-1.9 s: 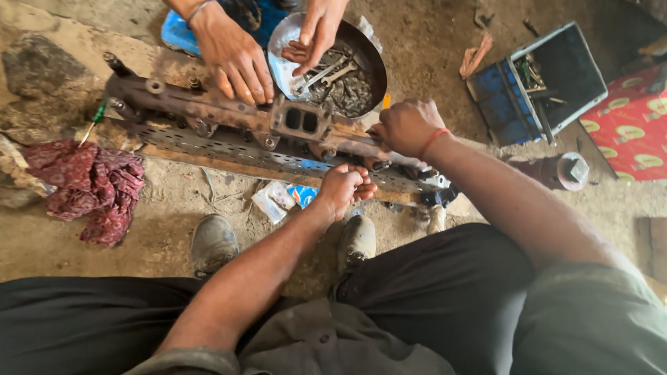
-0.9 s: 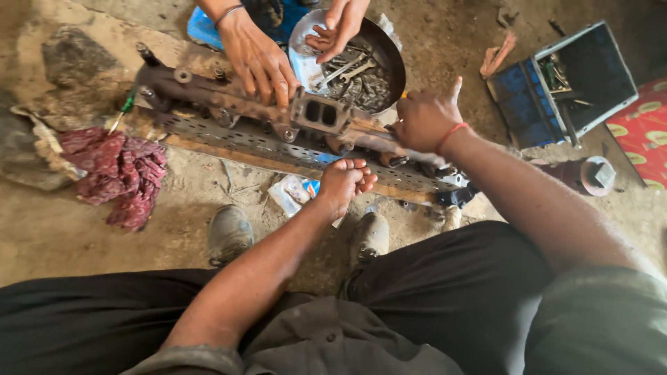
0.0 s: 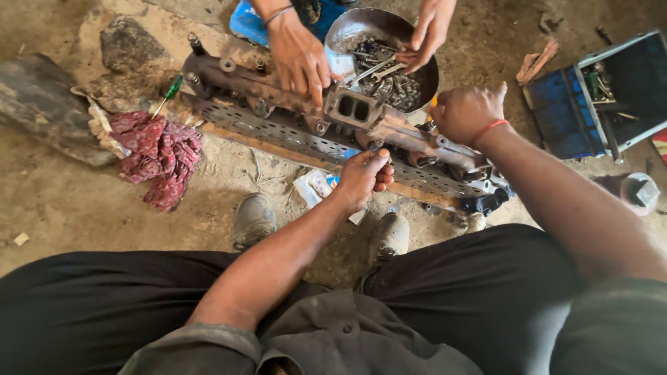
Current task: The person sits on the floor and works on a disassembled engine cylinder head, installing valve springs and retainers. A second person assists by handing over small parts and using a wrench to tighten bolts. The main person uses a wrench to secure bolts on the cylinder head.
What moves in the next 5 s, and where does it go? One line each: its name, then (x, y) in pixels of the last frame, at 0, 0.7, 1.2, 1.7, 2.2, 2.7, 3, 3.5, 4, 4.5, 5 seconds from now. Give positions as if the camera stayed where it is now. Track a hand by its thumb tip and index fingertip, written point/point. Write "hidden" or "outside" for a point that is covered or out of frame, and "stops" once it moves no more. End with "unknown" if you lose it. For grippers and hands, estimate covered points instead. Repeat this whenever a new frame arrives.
left hand: (383, 152)/(384, 161) (378, 147)/(377, 158) (368, 138)/(369, 153) (368, 137)/(369, 152) (370, 137)/(372, 152) (385, 144)/(385, 160) (406, 150)/(405, 166) (424, 165)/(421, 182) (398, 156)/(396, 162) (383, 153)/(381, 151) (379, 140)/(379, 133)
right hand: (428, 114)/(441, 121) (430, 120)/(441, 122) (428, 122)/(437, 124) (428, 122)/(442, 126) (428, 124)/(437, 122) (424, 125)/(438, 129) (419, 158)/(425, 144) (442, 166)/(442, 154) (440, 156)/(438, 145) (437, 158)/(434, 149) (434, 153)/(429, 144)

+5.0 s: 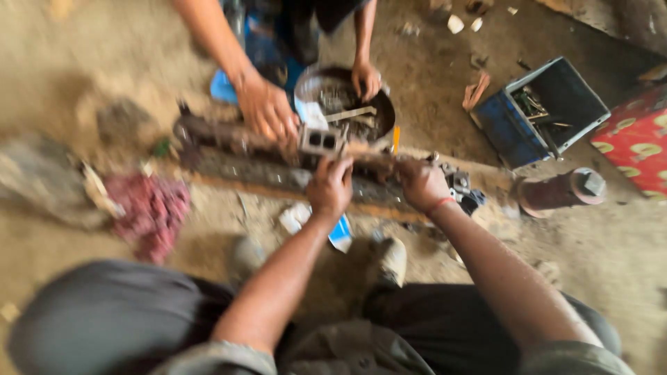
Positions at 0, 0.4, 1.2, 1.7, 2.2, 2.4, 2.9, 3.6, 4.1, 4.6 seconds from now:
left hand: (350, 167)/(349, 161) (345, 167)/(341, 164) (335, 167)/(323, 167) (337, 167)/(323, 165) (340, 169)/(332, 164) (342, 171)/(328, 170) (340, 171)/(340, 162) (341, 173)/(338, 160) (341, 174)/(328, 170) (342, 175)/(326, 167)
right hand: (401, 173)/(395, 166) (390, 178)/(382, 174) (376, 186)/(378, 169) (377, 187)/(382, 168) (381, 188)/(382, 174) (387, 186)/(387, 173) (385, 186)/(386, 175) (390, 185)/(391, 174) (384, 188)/(394, 178) (387, 188)/(390, 173)

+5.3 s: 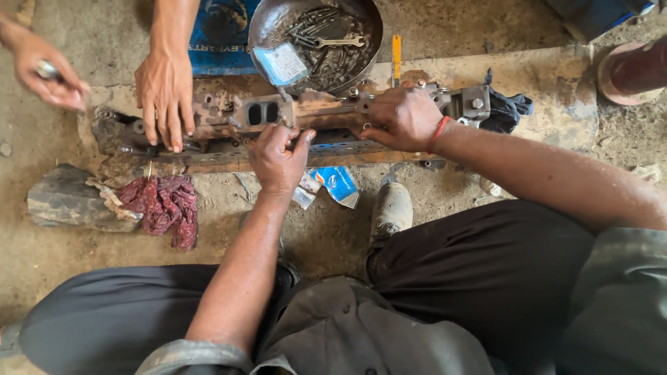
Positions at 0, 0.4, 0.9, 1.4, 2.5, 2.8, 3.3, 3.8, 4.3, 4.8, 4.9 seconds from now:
silver open-ended wrench: (340, 42) (340, 42) (340, 42) (340, 42) (340, 42) (340, 42) (340, 42) (340, 42) (387, 31) (501, 5) (531, 4)
left hand: (313, 133)/(297, 137) (308, 135)/(302, 128) (318, 137)/(285, 126) (314, 137)/(280, 113) (322, 133)/(287, 113) (323, 140)/(293, 122) (317, 171)/(309, 171) (332, 85)/(322, 79) (336, 99)/(327, 102) (331, 82)/(321, 86) (330, 78)/(321, 82)
right hand: (365, 137)/(377, 122) (373, 135)/(367, 126) (370, 138)/(370, 121) (368, 136)/(375, 124) (374, 136)/(387, 123) (377, 134)/(382, 122) (371, 132)/(375, 122) (385, 63)/(387, 56) (353, 63)/(354, 50) outside outside

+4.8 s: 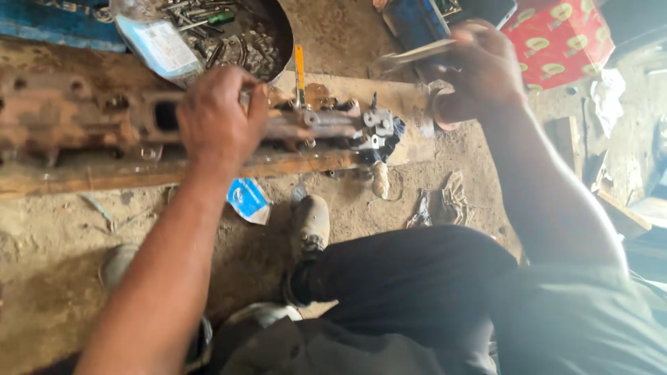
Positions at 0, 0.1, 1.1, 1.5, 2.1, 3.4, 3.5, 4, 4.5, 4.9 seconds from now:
silver open-ended wrench: (427, 51) (454, 59) (373, 159) (377, 155) (392, 119) (370, 173) (393, 157) (389, 135) (359, 156) (387, 146)
left hand: (263, 86)/(250, 90) (260, 82)/(248, 84) (264, 80)/(253, 83) (263, 82)/(251, 86) (267, 81)/(255, 84) (272, 84)/(256, 88) (269, 83)/(255, 86) (268, 80)/(253, 86) (272, 78)/(258, 84) (270, 70)/(258, 69)
right hand: (446, 41)/(446, 37) (479, 52)/(474, 50) (371, 139)/(368, 141) (377, 153)/(369, 157) (378, 129)/(389, 121) (371, 180)/(357, 182) (400, 157)/(391, 172) (390, 137)/(396, 144) (370, 152)/(365, 160) (386, 142)/(375, 161)

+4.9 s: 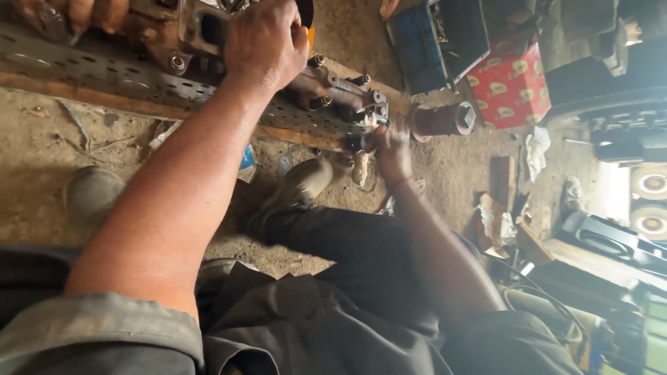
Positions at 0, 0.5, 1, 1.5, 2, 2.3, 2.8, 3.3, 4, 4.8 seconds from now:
silver open-ended wrench: (384, 127) (385, 111) (388, 115) (377, 125) (363, 137) (377, 136) (385, 125) (377, 125) (380, 132) (381, 93)
left hand: (302, 26)/(293, 21) (297, 31)/(286, 28) (298, 30)/(288, 25) (300, 26)/(287, 27) (306, 29)/(291, 30) (293, 33)/(284, 33) stops
right hand: (380, 127)/(365, 144) (380, 112)/(383, 113) (378, 118)/(380, 127) (377, 129)/(379, 135) (352, 148)/(352, 152) (384, 135)/(380, 152) (383, 124)/(387, 128) (373, 123)/(381, 126) (375, 134)/(382, 140) (410, 112)/(408, 118)

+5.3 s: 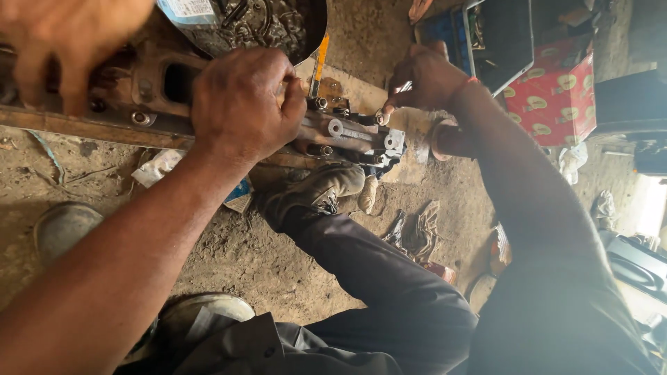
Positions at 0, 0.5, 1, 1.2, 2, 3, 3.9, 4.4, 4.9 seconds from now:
silver open-ended wrench: (401, 92) hidden hidden hidden (403, 103) hidden (399, 119) (415, 125) (395, 116)
left hand: (295, 80)/(281, 85) (299, 73)/(286, 75) (301, 75)/(290, 75) (305, 73)/(294, 76) (303, 77)/(288, 79) (302, 88)/(287, 79) (302, 84)/(288, 84) (297, 78)/(282, 87) (297, 78)/(281, 80)
right hand: (387, 110)/(392, 101) (406, 163)/(403, 137) (390, 115)/(396, 104) (375, 113)/(388, 111) (404, 105)/(400, 100) (402, 116)/(403, 123) (402, 104)/(406, 109) (418, 121)/(415, 139) (401, 97)/(405, 111)

